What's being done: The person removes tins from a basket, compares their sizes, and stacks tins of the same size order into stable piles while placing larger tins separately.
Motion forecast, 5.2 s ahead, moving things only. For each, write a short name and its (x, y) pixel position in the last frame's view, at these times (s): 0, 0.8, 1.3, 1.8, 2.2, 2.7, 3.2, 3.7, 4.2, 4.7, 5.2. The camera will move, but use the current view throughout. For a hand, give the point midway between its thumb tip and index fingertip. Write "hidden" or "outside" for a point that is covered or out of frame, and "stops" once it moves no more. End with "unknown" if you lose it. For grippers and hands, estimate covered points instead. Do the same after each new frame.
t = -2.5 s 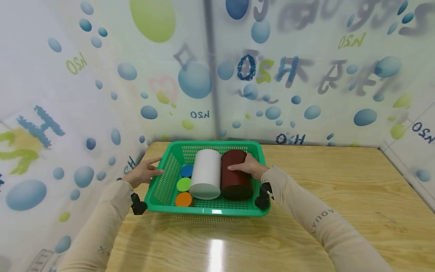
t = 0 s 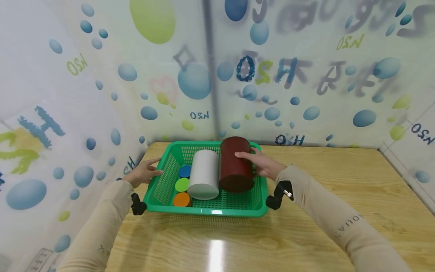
large dark red tin: (236, 165) (278, 149) (324, 152) (339, 155) (348, 157) (345, 156) (341, 156) (341, 158) stops
right hand: (240, 150) (286, 138) (334, 144) unknown

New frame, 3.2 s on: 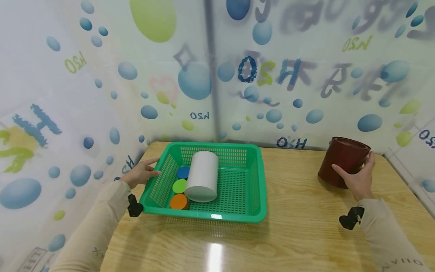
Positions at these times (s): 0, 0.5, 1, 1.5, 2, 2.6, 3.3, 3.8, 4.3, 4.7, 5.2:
right hand: (350, 157) (348, 162) (350, 166) (361, 170) (350, 168) (300, 149) (233, 144) (217, 143) (206, 156) (203, 160) (204, 162)

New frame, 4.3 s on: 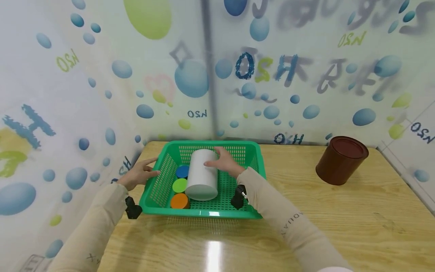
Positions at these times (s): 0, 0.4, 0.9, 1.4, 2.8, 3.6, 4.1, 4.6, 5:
large white tin: (203, 175) (202, 175) (204, 175) (208, 174) (215, 175) (218, 170) (226, 157) (262, 144) (309, 151)
right hand: (205, 154) (203, 158) (204, 160) (209, 160) (214, 160) (218, 155) (230, 141) (271, 130) (320, 137)

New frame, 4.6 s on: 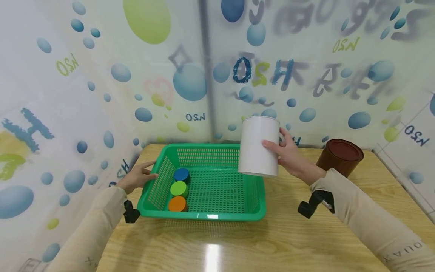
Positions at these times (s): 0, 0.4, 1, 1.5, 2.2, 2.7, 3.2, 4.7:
large white tin: (259, 147) (306, 154) (358, 175) (376, 191) (373, 192) (371, 192) (368, 189) (367, 188)
right hand: (268, 133) (315, 140) (373, 165) (390, 185) (386, 188) (378, 191) (374, 192) (347, 185)

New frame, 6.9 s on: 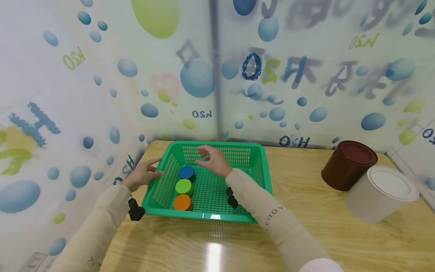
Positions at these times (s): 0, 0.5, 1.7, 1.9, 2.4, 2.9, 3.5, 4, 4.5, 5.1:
small blue tin: (187, 174) (187, 174) (190, 174) (193, 174) (199, 178) (200, 178) (200, 173) (210, 162) (239, 160) (284, 161)
right hand: (192, 155) (188, 169) (186, 172) (189, 173) (195, 176) (195, 177) (195, 172) (206, 161) (235, 159) (280, 160)

